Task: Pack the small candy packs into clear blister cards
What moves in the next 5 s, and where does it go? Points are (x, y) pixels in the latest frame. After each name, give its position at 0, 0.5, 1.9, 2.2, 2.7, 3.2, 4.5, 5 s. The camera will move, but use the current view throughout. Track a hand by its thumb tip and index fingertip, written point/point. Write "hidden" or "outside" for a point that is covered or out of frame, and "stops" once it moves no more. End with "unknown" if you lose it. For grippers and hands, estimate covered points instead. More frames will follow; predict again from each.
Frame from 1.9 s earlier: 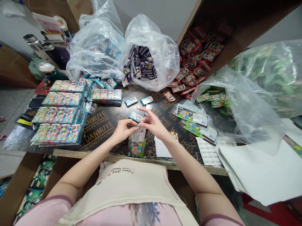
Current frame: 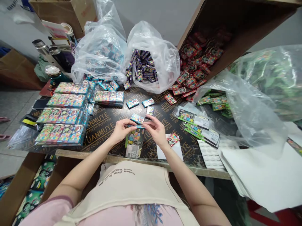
clear blister card with green print: (135, 143) (134, 142) (133, 142) (133, 142) (124, 107) (108, 94) stops
clear blister card with green print: (193, 118) (193, 118) (193, 118) (193, 118) (193, 118) (193, 118) (195, 120) (142, 128)
left hand: (137, 127)/(137, 125) (137, 127)/(137, 128) (135, 130)/(135, 129) (137, 130)/(134, 128) (123, 117)/(124, 111) (119, 106)/(122, 88) (148, 114)/(147, 105) (143, 123)/(139, 109)
right hand: (143, 125)/(145, 115) (141, 125)/(144, 115) (133, 127)/(137, 129) (135, 127)/(138, 120) (153, 115)/(152, 114) (155, 122)/(154, 121) (186, 122)/(181, 117) (146, 123)/(142, 116)

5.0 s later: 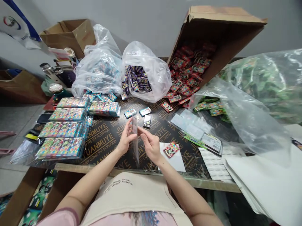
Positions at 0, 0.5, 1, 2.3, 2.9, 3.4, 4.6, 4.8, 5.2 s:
clear blister card with green print: (135, 139) (123, 151) (128, 153) (134, 140) (134, 152) (136, 153) (129, 139) (127, 140) (131, 143)
left hand: (137, 134)/(134, 119) (130, 142)/(138, 134) (134, 144)/(138, 144) (134, 142)/(133, 137) (133, 139)/(133, 137) (134, 144)/(134, 141) (115, 130)/(115, 129) (110, 137)/(110, 138) (130, 154)/(132, 137)
right hand: (139, 134)/(135, 127) (135, 134)/(137, 133) (131, 138)/(131, 134) (141, 137)/(138, 133) (140, 137)/(142, 135) (142, 139)/(140, 137) (138, 149)/(139, 135) (137, 141)/(136, 138) (135, 131)/(134, 124)

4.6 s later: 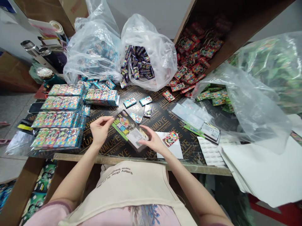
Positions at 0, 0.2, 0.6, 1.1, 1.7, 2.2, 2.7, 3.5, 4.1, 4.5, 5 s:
clear blister card with green print: (130, 130) (128, 130) (131, 134) (123, 134) (125, 135) (125, 132) (121, 132) (116, 131) (121, 132) (124, 130) (120, 131)
blue candy pack: (136, 117) (136, 117) (132, 117) (132, 125) (144, 123) (140, 130) hidden hidden hidden hidden hidden
purple candy pack: (147, 110) (147, 110) (147, 110) (147, 110) (147, 110) (147, 110) (148, 112) (134, 124) (139, 131) hidden hidden
red candy pack: (168, 95) (168, 95) (168, 95) (168, 95) (168, 95) (168, 95) (168, 95) (168, 95) (168, 95) (168, 95) (153, 104)
left hand: (115, 120)/(114, 120) (109, 127)/(109, 129) (130, 143)/(132, 127) (136, 126)/(133, 130) (134, 145)/(139, 125) (132, 140)/(135, 118) (130, 139)/(132, 119) (136, 127)/(133, 124) (129, 140)/(131, 117) (130, 136)/(129, 115) (133, 135)/(131, 117)
right hand: (139, 140)/(140, 125) (137, 131)/(136, 128) (136, 121)/(134, 114) (137, 119)/(137, 117) (147, 132)/(148, 117) (141, 141)/(142, 122) (146, 119)/(149, 107) (137, 133)/(138, 115) (140, 139)/(140, 122) (145, 123)/(146, 111) (154, 107)/(155, 106)

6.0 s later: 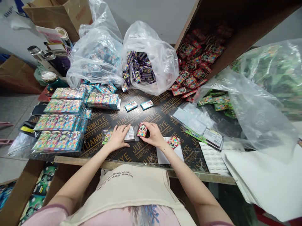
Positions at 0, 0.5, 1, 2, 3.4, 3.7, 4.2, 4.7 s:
clear blister card with green print: (120, 135) (123, 133) (123, 135) (121, 135) (139, 146) (141, 147) (141, 145) (139, 148)
green candy pack: hidden hidden (216, 104) (140, 133) (138, 130) hidden hidden hidden
left hand: (129, 143)/(130, 125) (131, 141)/(128, 120) (132, 140)/(140, 133) (141, 129)/(135, 134) (133, 127)/(136, 128) (137, 129)/(137, 126) (141, 127)/(139, 121) (135, 130)/(135, 125)
right hand: (142, 137)/(141, 123) (139, 137)/(143, 121) (200, 106)/(211, 101) (144, 137)/(144, 123) (144, 125)/(148, 121) (146, 128)/(150, 121) (149, 126)/(155, 121) (146, 127)/(149, 123)

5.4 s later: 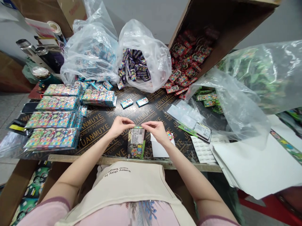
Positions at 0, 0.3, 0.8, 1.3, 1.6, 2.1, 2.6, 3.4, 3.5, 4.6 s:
clear blister card with green print: (136, 143) (137, 143) (139, 144) (138, 145) (137, 145) (137, 145) (136, 145) (119, 138) (117, 140) (129, 143)
left hand: (136, 125)/(135, 124) (135, 127)/(135, 129) (139, 134)/(142, 133) (138, 133)/(140, 132) (138, 132)/(138, 133) (136, 131)/(136, 132) (140, 131)/(136, 133) (125, 150)/(133, 140) (126, 150)/(131, 141) (128, 126)/(127, 128)
right hand: (141, 126)/(141, 125) (142, 127)/(142, 128) (159, 128)/(158, 126) (161, 133)/(161, 135) (161, 130)/(161, 132) (136, 131)/(140, 130) (136, 130)/(140, 128) (163, 132)/(163, 134) (164, 132)/(163, 134) (134, 127)/(138, 121)

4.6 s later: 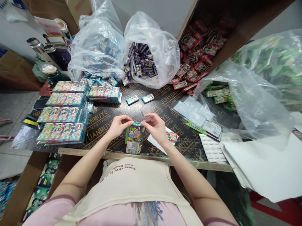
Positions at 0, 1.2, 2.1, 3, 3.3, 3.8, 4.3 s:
clear blister card with green print: (135, 138) (133, 139) (134, 137) (104, 91) stops
clear blister card with green print: hidden hidden hidden (194, 113) (193, 114) (190, 115) (137, 127)
left hand: (135, 122)/(133, 123) (132, 126)/(133, 126) (136, 133)/(135, 128) (120, 100)/(115, 89) (132, 115)/(132, 107) (136, 120)/(135, 112) (137, 120)/(146, 123)
right hand: (141, 123)/(145, 117) (134, 125)/(136, 116) (139, 116)/(140, 115) (172, 115)/(177, 108) (183, 118)/(186, 114) (192, 111)/(188, 108) (138, 123)/(147, 125)

